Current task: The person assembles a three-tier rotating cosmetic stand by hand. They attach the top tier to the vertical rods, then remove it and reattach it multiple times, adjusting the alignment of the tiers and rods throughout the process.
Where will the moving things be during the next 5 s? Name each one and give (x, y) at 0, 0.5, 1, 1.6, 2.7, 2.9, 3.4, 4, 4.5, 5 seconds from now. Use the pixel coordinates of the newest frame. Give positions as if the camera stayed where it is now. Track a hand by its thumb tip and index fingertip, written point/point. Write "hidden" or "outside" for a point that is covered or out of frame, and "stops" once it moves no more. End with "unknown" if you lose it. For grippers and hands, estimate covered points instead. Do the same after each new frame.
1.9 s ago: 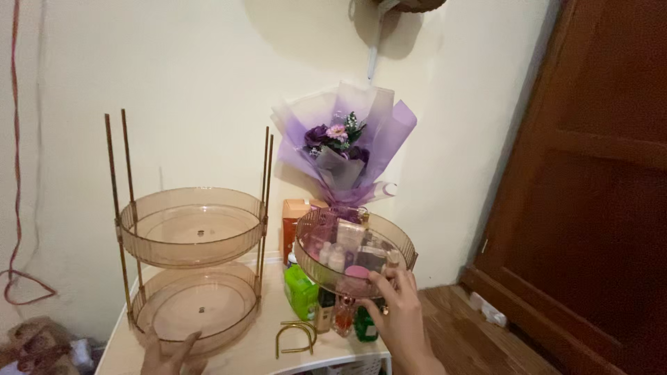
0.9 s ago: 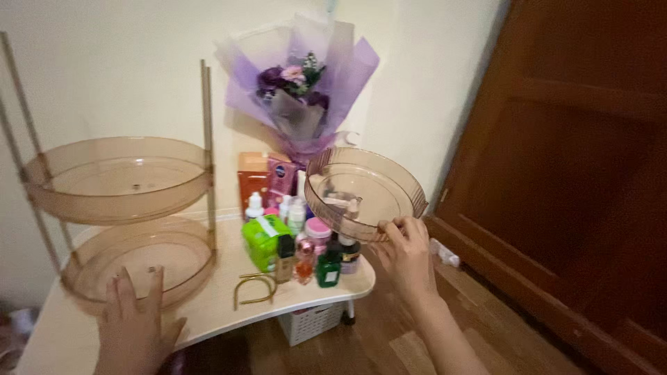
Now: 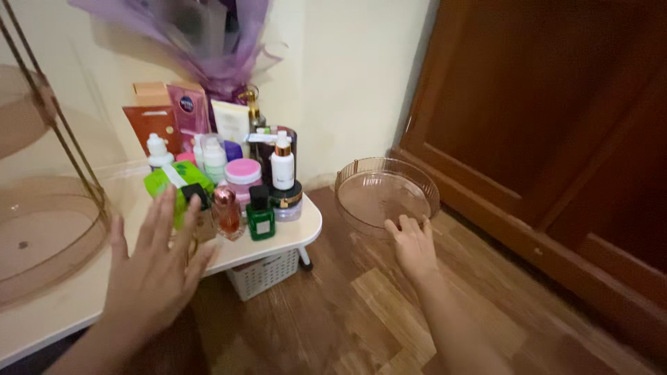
loose round amber plastic tray: (387, 195) (379, 232) (371, 257) (370, 259) hidden hidden hidden hidden hidden hidden
two-tier amber rotating cosmetic stand: (36, 193) (36, 193) (36, 193) (36, 193) (36, 193) (36, 193) (29, 199) (27, 212) (35, 221) (39, 218)
left hand: (209, 252)/(193, 199) (188, 230)/(167, 181) (183, 235)/(160, 187) (184, 250)/(156, 196) outside outside outside outside outside outside
right hand: (403, 237)/(390, 226) (383, 268)/(379, 257) (383, 291)/(378, 285) (366, 280)/(386, 247) (26, 170)/(38, 19) outside outside/(12, 73) outside (40, 123)/(40, 75) (61, 174)/(68, 118)

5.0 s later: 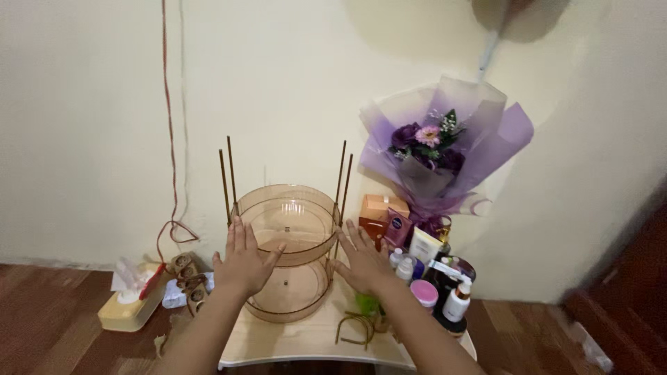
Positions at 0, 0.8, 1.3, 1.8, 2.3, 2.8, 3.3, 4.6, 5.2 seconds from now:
thin gold metal rod: (225, 187) (251, 160) (313, 162) (342, 190) (317, 207) (314, 208) (309, 206) (314, 205) (315, 202)
thin gold metal rod: (231, 170) (278, 159) (336, 174) (324, 209) (277, 210) (272, 207) (268, 204) (274, 205) (275, 202)
left hand: (282, 248)/(247, 223) (283, 277)/(272, 233) (286, 285)/(291, 246) (287, 276)/(284, 234) (257, 270)/(258, 233) (263, 268)/(257, 231) (269, 256)/(262, 234) (284, 267)/(266, 239) (293, 270)/(266, 232)
right hand: (330, 262)/(339, 227) (323, 276)/(324, 244) (311, 279)/(302, 250) (347, 257)/(344, 248) (308, 237)/(310, 227) (306, 238)/(308, 237) (299, 235)/(306, 229) (309, 235)/(307, 232) (310, 226)/(309, 213)

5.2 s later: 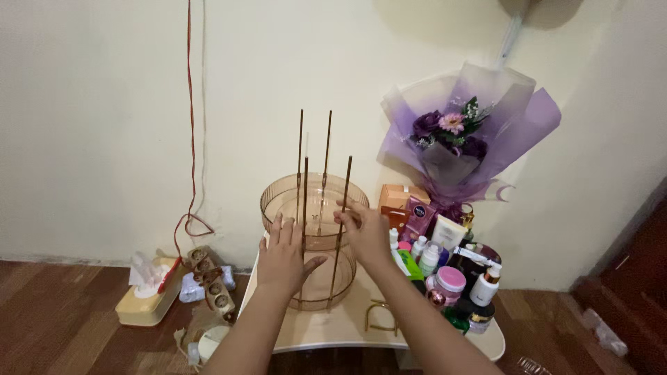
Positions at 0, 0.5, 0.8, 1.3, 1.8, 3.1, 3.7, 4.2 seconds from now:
right hand: (342, 215)/(341, 202) (343, 214)/(348, 212) (345, 211)/(342, 204) (343, 205)/(350, 199) (345, 204)/(351, 202) (347, 203)/(347, 199) (340, 205)/(341, 197) (334, 202)/(347, 198)

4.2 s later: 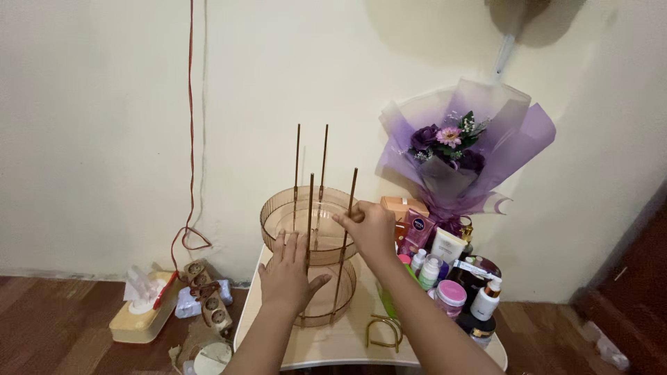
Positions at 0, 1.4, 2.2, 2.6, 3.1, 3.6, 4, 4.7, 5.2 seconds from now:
thin gold metal rod: (351, 203) (376, 175) (369, 262) (367, 286) (367, 280) (365, 286) (364, 341) stops
thin gold metal rod: (311, 208) (311, 209) (302, 209) (302, 203) (303, 202) (305, 203) (303, 203) (315, 207) (327, 205)
left hand: (329, 279)/(302, 234) (330, 279)/(302, 235) (324, 279)/(295, 235) (324, 276)/(296, 232) (322, 278)/(297, 232) (322, 279)/(299, 232) (318, 279)/(297, 233) (320, 262)/(304, 231) (322, 248)/(322, 245)
right hand: (336, 218)/(348, 213) (368, 200)/(369, 199) (397, 299)/(395, 292) (367, 318)/(365, 311) (360, 307)/(363, 303) (356, 316)/(363, 312) (361, 308)/(369, 296) (332, 264)/(334, 226) (343, 276)/(338, 231)

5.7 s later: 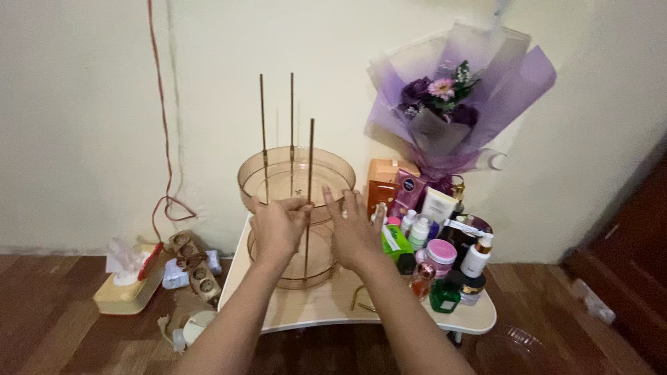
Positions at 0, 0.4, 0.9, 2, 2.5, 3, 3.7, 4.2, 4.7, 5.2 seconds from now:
thin gold metal rod: (311, 160) (305, 161) (299, 162) (296, 161) (295, 160) stops
left hand: (309, 202)/(306, 199) (304, 203)/(301, 201) (299, 200)/(295, 197) (304, 191)/(293, 195) (295, 197)/(294, 192) (296, 196)/(288, 199) (291, 196)/(288, 194) (293, 199)/(293, 190) (296, 195)/(286, 199) (294, 202)/(294, 196)
right hand: (342, 235)/(326, 187) (338, 237)/(337, 191) (339, 242)/(330, 192) (323, 254)/(328, 193) (321, 256)/(328, 193) stops

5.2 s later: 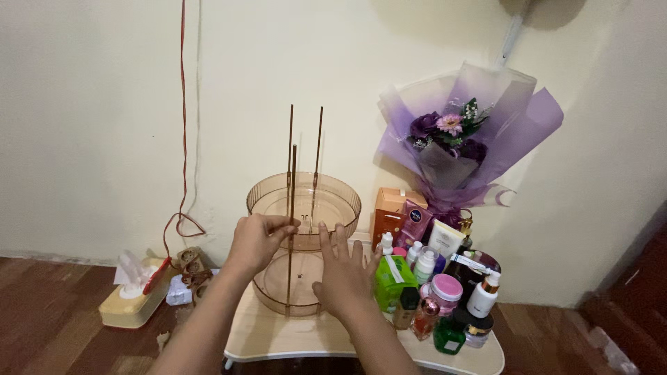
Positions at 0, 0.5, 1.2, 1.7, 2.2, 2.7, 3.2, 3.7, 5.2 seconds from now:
thin gold metal rod: (293, 185) (294, 188) (296, 186) (293, 186) (292, 186) (295, 184) (300, 190) (300, 191) (392, 245)
left hand: (293, 229)/(293, 223) (297, 229)/(285, 231) (296, 229)/(290, 228) (294, 231)/(296, 223) (300, 230)/(290, 222) (296, 228)/(287, 231) (296, 232)/(290, 232) (295, 232)/(295, 229) (309, 250)/(298, 223)
right hand: (316, 290)/(323, 225) (318, 290)/(325, 224) (317, 288)/(326, 223) (317, 290)/(326, 223) (317, 289)/(324, 225) (316, 289)/(325, 225) (325, 291)/(325, 225) (323, 296)/(327, 227) (393, 277)/(390, 276)

